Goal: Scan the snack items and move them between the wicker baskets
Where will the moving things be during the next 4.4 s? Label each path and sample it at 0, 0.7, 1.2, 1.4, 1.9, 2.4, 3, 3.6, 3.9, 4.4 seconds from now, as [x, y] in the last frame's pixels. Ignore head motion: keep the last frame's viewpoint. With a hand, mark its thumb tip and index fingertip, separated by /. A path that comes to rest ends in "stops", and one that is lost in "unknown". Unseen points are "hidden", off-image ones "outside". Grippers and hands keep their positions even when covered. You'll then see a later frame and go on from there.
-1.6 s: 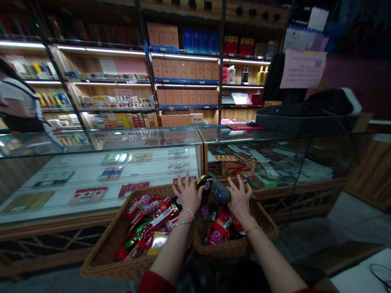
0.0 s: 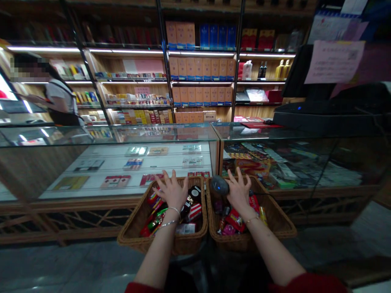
gray handheld barcode scanner: [220, 186] [244, 180] [252, 181] [254, 180] [255, 179] [254, 179] [243, 181] [235, 186] stops
left hand: [186, 178]/[173, 172] [220, 183]/[211, 171] [239, 199]/[232, 184] [240, 205]/[236, 187] [242, 207]/[242, 186] [235, 205]/[234, 185] [218, 186]/[217, 168] [222, 185]/[219, 166] stops
right hand: [230, 189]/[224, 182] [253, 186]/[248, 180] [260, 186]/[256, 182] [262, 186]/[258, 181] [263, 184]/[258, 179] [261, 185]/[257, 180] [252, 185]/[246, 181] [244, 189]/[239, 185] stops

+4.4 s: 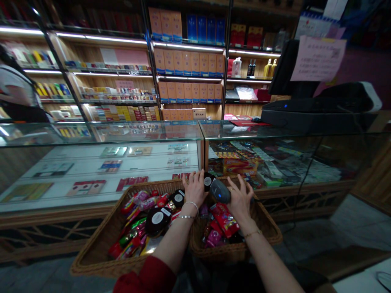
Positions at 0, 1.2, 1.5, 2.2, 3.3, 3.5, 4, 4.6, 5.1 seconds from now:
gray handheld barcode scanner: [221, 191] [220, 192] [220, 191] [222, 190] [217, 185] [212, 186] [203, 190] [200, 192] [208, 189]
round black snack pack with white label: [208, 182] [208, 183] [208, 182] [206, 181] [198, 179] [193, 180] [177, 187] [137, 212] [135, 217]
left hand: [207, 190]/[204, 170] [206, 190]/[204, 170] [207, 190]/[204, 170] [204, 190]/[202, 170] [195, 188]/[191, 169] [192, 189]/[186, 171] [177, 196]/[166, 178] [144, 208]/[116, 199] [159, 203]/[134, 189]
right hand: [229, 194]/[224, 190] [228, 195]/[225, 191] [229, 194]/[225, 191] [230, 193]/[226, 188] [226, 190]/[221, 184] [221, 190]/[217, 185] [212, 192]/[207, 188] [209, 194]/[204, 190] [217, 192]/[212, 188]

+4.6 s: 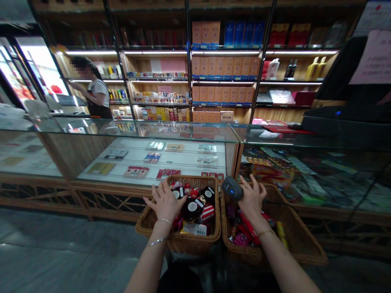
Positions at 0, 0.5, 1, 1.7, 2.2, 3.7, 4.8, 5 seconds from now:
gray handheld barcode scanner: [233, 189] [241, 188] [257, 189] [265, 190] [266, 189] [270, 189] [259, 189] [257, 188]
round black snack pack with white label: [177, 195] [174, 199] [171, 204] stops
red candy packet: [248, 225] [248, 225] [248, 225] [248, 225] [255, 220] [249, 220] [230, 181] [229, 182]
left hand: [185, 192]/[165, 181] [196, 191]/[178, 175] [225, 193]/[212, 173] [245, 220]/[240, 201] [266, 238]/[264, 220] [253, 235]/[246, 208] [223, 186]/[232, 175] [222, 187]/[232, 176]
right hand: [242, 192]/[237, 188] [250, 192]/[244, 188] [268, 195]/[261, 188] [275, 195]/[269, 189] [277, 195]/[272, 190] [280, 196]/[274, 190] [269, 194]/[264, 188] [268, 192]/[262, 186]

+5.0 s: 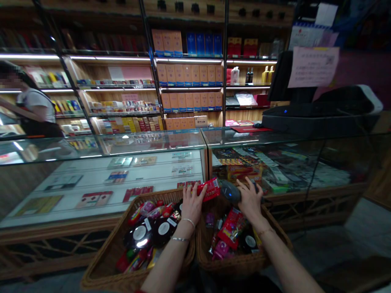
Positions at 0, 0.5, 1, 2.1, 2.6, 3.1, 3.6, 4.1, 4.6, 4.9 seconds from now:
gray handheld barcode scanner: [231, 193] [227, 196] [227, 196] [228, 195] [229, 194] [227, 196] [227, 192] [228, 192] [232, 189] [238, 189]
red candy packet: [207, 191] [206, 192] [206, 192] [206, 192] [204, 185] [198, 183] [174, 190] [159, 208] stops
left hand: [197, 200]/[206, 186] [196, 200]/[207, 186] [197, 199]/[207, 187] [198, 200]/[208, 187] [196, 199]/[199, 182] [189, 199]/[192, 180] [162, 206]/[167, 187] [166, 212]/[156, 191] [182, 207]/[172, 188] [201, 210]/[193, 187]
right hand: [241, 196]/[235, 191] [238, 200]/[231, 195] [237, 200]/[232, 195] [236, 199]/[232, 195] [236, 198]/[232, 194] [234, 199]/[231, 194] [233, 197]/[229, 191] [232, 196]/[230, 191] [236, 193]/[234, 189] [245, 194]/[241, 189]

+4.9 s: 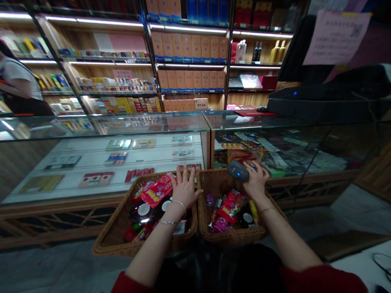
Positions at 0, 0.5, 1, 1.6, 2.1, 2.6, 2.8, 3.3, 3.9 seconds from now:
gray handheld barcode scanner: [238, 172] [246, 172] [249, 173] [250, 171] [250, 171] [246, 171] [244, 170] [231, 176] [230, 178]
small clear-wrapped candy stick: hidden hidden hidden [239, 192] [234, 186] [216, 171] [212, 170] stops
left hand: [201, 190]/[193, 169] [231, 203]/[226, 181] [247, 213]/[240, 200] [247, 205]/[238, 202] [234, 191]/[228, 189] [210, 176]/[211, 169] [207, 176]/[206, 167] stops
right hand: [245, 176]/[241, 172] [255, 179]/[250, 173] [257, 179]/[252, 173] [257, 177]/[253, 172] [257, 177]/[253, 172] [255, 178]/[250, 172] [253, 176]/[247, 170] [240, 182]/[234, 176] [239, 182]/[234, 178]

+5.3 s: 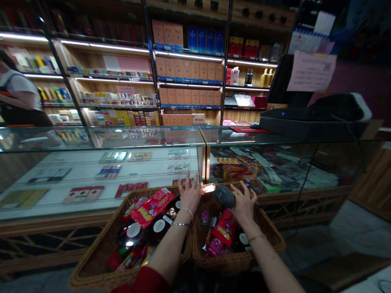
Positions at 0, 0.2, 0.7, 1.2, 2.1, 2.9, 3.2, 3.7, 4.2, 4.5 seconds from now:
gray handheld barcode scanner: [225, 196] [225, 196] [226, 195] [226, 194] [222, 191] [219, 195] [222, 194] [235, 190] [242, 190] [244, 189]
small clear-wrapped candy stick: [208, 188] [208, 188] [207, 188] [207, 186] [187, 186] hidden hidden hidden hidden hidden
left hand: [202, 193]/[203, 185] [202, 193]/[203, 185] [202, 194]/[203, 184] [201, 191]/[201, 182] [186, 192]/[185, 184] [164, 209]/[160, 194] [177, 203]/[169, 187] [208, 202]/[201, 186] [226, 214]/[223, 200] [232, 225]/[227, 213]
right hand: [235, 200]/[229, 196] [235, 201]/[229, 196] [235, 200]/[230, 194] [234, 198]/[230, 193] [230, 196]/[226, 191] [226, 199]/[223, 195] [230, 199]/[226, 193] [245, 197]/[239, 190] [251, 197]/[245, 190] [252, 196]/[247, 190]

